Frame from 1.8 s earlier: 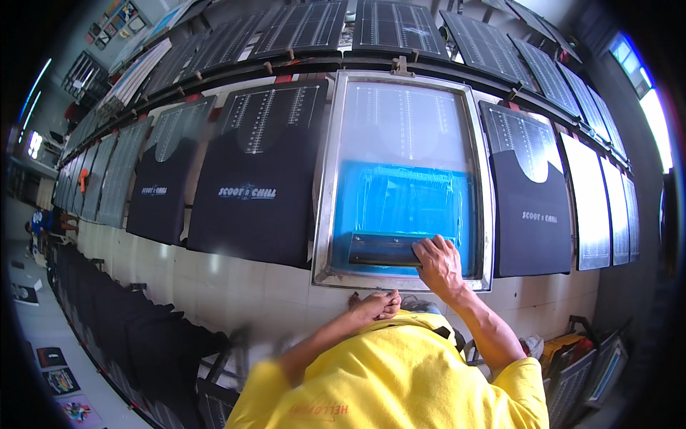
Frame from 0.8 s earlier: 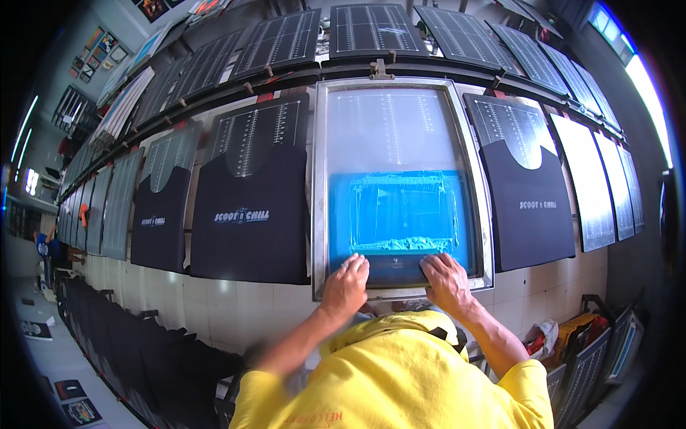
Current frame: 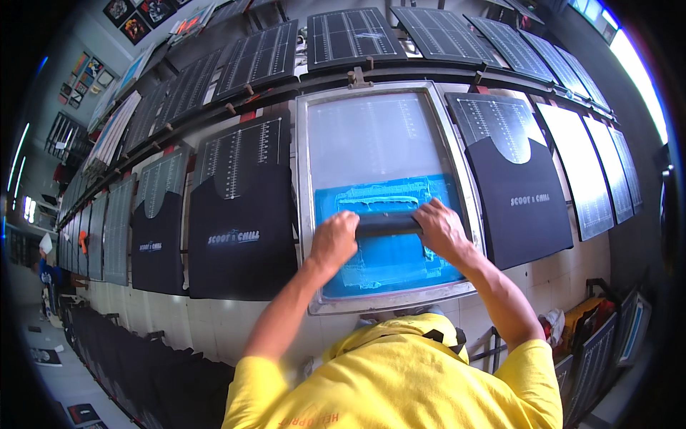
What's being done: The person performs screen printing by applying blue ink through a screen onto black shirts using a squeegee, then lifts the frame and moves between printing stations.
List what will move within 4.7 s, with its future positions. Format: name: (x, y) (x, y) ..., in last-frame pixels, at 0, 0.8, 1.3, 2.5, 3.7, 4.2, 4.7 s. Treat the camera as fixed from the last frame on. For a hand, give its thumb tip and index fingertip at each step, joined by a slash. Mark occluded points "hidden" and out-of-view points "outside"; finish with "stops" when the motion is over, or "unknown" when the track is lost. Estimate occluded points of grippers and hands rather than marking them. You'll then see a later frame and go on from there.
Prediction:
black squeegee with green blade: (387, 223) (390, 209) (382, 275) (394, 219) (387, 204) (398, 178) (391, 187)
left hand: (345, 234)/(354, 224) (356, 219)/(362, 211) (343, 280)/(354, 264) (363, 227)/(365, 222) (366, 223)/(362, 184) (398, 308)/(401, 320) (393, 306)/(392, 322)
right hand: (424, 228)/(421, 223) (428, 205)/(423, 203) (416, 275)/(413, 268) (429, 211)/(424, 208) (425, 205)/(420, 199) (439, 183)/(435, 175) (428, 187)/(422, 182)

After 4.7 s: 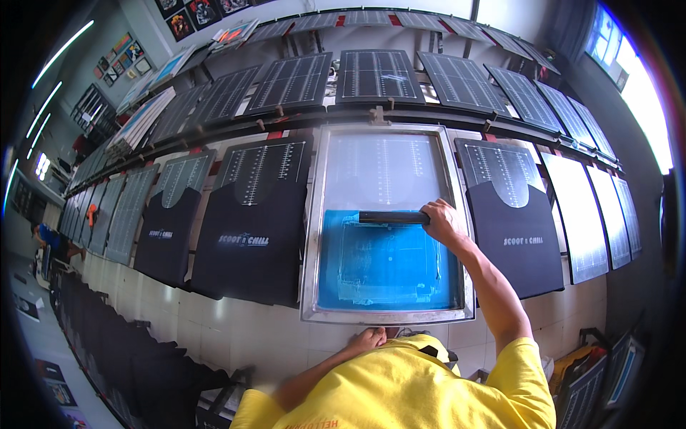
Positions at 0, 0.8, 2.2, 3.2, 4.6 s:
black squeegee with green blade: (396, 218) (392, 290) (390, 307) (388, 310) (394, 308)
left hand: (382, 326)/(380, 343) (384, 329)/(378, 344) (381, 340)/(379, 346) (300, 290)/(297, 286) (364, 325)/(374, 301)
right hand: (428, 219)/(423, 215) (425, 292)/(420, 281) (423, 318)/(433, 293) (471, 280)/(470, 274) (417, 335)/(422, 304)

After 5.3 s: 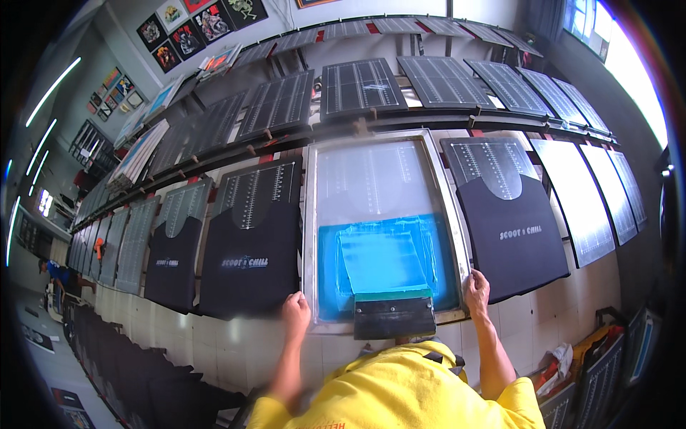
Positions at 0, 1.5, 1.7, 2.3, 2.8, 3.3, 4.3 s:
black squeegee with green blade: (394, 315) (394, 315) (394, 315) (394, 309) (398, 311) (392, 238) (381, 256)
left hand: (301, 295)/(300, 292) (302, 298)/(302, 300) (302, 295)/(301, 296) (361, 328)/(370, 306) (367, 319)/(372, 306) (356, 247)/(364, 238) (346, 267)/(355, 256)
right hand: (470, 275)/(470, 270) (471, 279)/(470, 272) (471, 278)/(470, 271) (429, 324)/(421, 299) (436, 314)/(430, 302) (426, 239)/(422, 238) (417, 257)/(413, 255)

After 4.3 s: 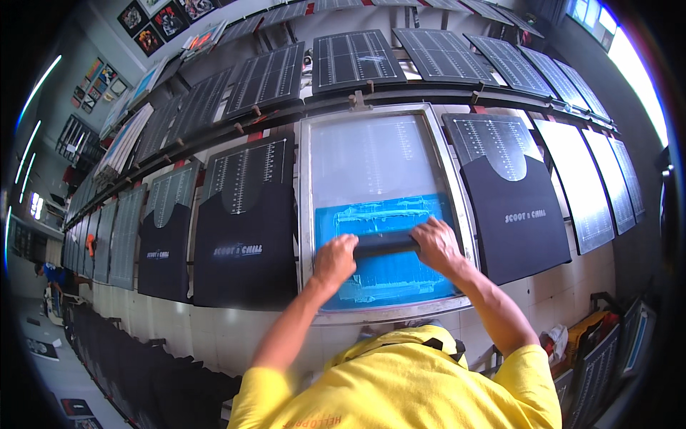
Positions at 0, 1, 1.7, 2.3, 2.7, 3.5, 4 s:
black squeegee with green blade: (386, 245) (394, 258) (528, 270) stops
metal screen printing frame with blue ink: (382, 207) (382, 207) (382, 207) (379, 208) (357, 209) (241, 327) (238, 315)
left hand: (346, 254)/(355, 241) (357, 271)/(366, 255) (363, 318)/(352, 290) (290, 280)/(290, 288) (260, 297)/(269, 300) (226, 422)/(238, 418) (216, 412)/(229, 408)
right hand: (421, 243)/(418, 240) (434, 259)/(427, 251) (441, 297)/(448, 276) (471, 263)/(469, 256) (458, 270)/(457, 257) (321, 323)/(307, 309) (322, 321)/(313, 302)

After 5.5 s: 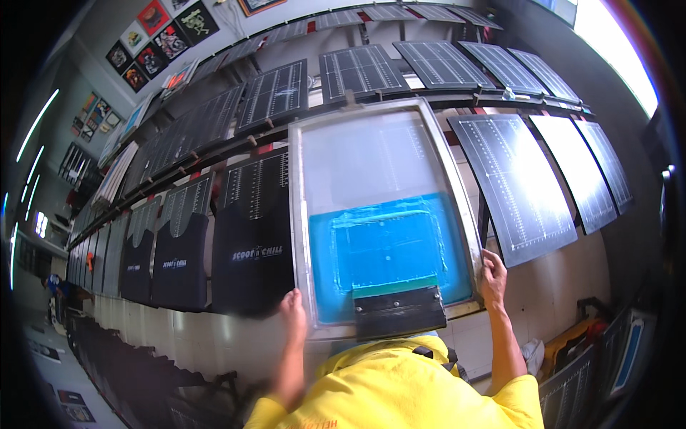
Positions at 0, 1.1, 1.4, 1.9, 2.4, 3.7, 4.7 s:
black squeegee with green blade: (398, 309) (398, 309) (398, 309) (398, 309) (398, 309) (421, 281) (407, 203)
metal screen printing frame with blue ink: (379, 211) (399, 201) (395, 200) (394, 201) (385, 201) (391, 205) (396, 203)
left hand: (293, 289)/(300, 295) (326, 270)/(328, 285) (324, 272)/(327, 283) (328, 272)/(328, 281) (334, 268)/(333, 278) (400, 325)/(402, 327) (414, 308)/(417, 325)
right hand: (484, 266)/(481, 251) (495, 246)/(491, 235) (495, 247)/(490, 235) (493, 244)/(487, 235) (491, 239)/(490, 234) (452, 304)/(441, 280) (433, 207)/(429, 196)

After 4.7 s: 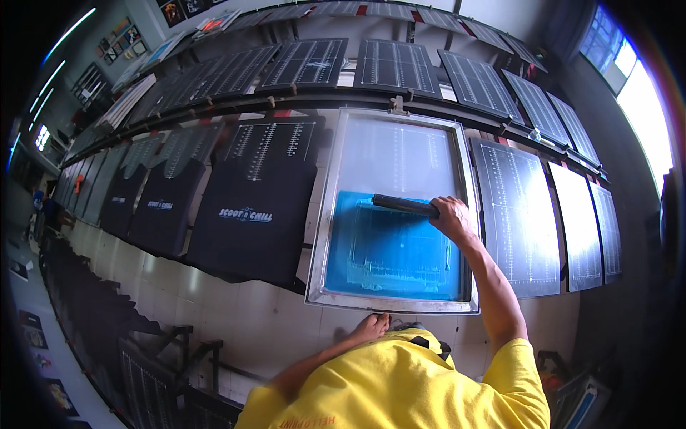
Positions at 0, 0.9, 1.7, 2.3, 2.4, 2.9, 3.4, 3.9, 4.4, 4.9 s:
black squeegee with green blade: (408, 207) (399, 212) (421, 211) (405, 290) stops
left hand: (386, 312)/(385, 329) (387, 311)/(381, 327) (384, 310)/(379, 327) (384, 314)/(377, 329) (385, 314)/(379, 329) (356, 300)/(355, 304) (310, 263)/(308, 259) (313, 265)/(310, 261) (309, 263)/(308, 264) (299, 256)/(298, 268)
right hand: (433, 219)/(432, 208) (424, 225)/(424, 215) (443, 225)/(443, 217) (416, 319)/(424, 292) (415, 321)/(424, 294) (472, 281)/(479, 270) (475, 278)/(474, 271) (478, 281)/(477, 272) (481, 277)/(480, 270) (495, 278)/(496, 272)

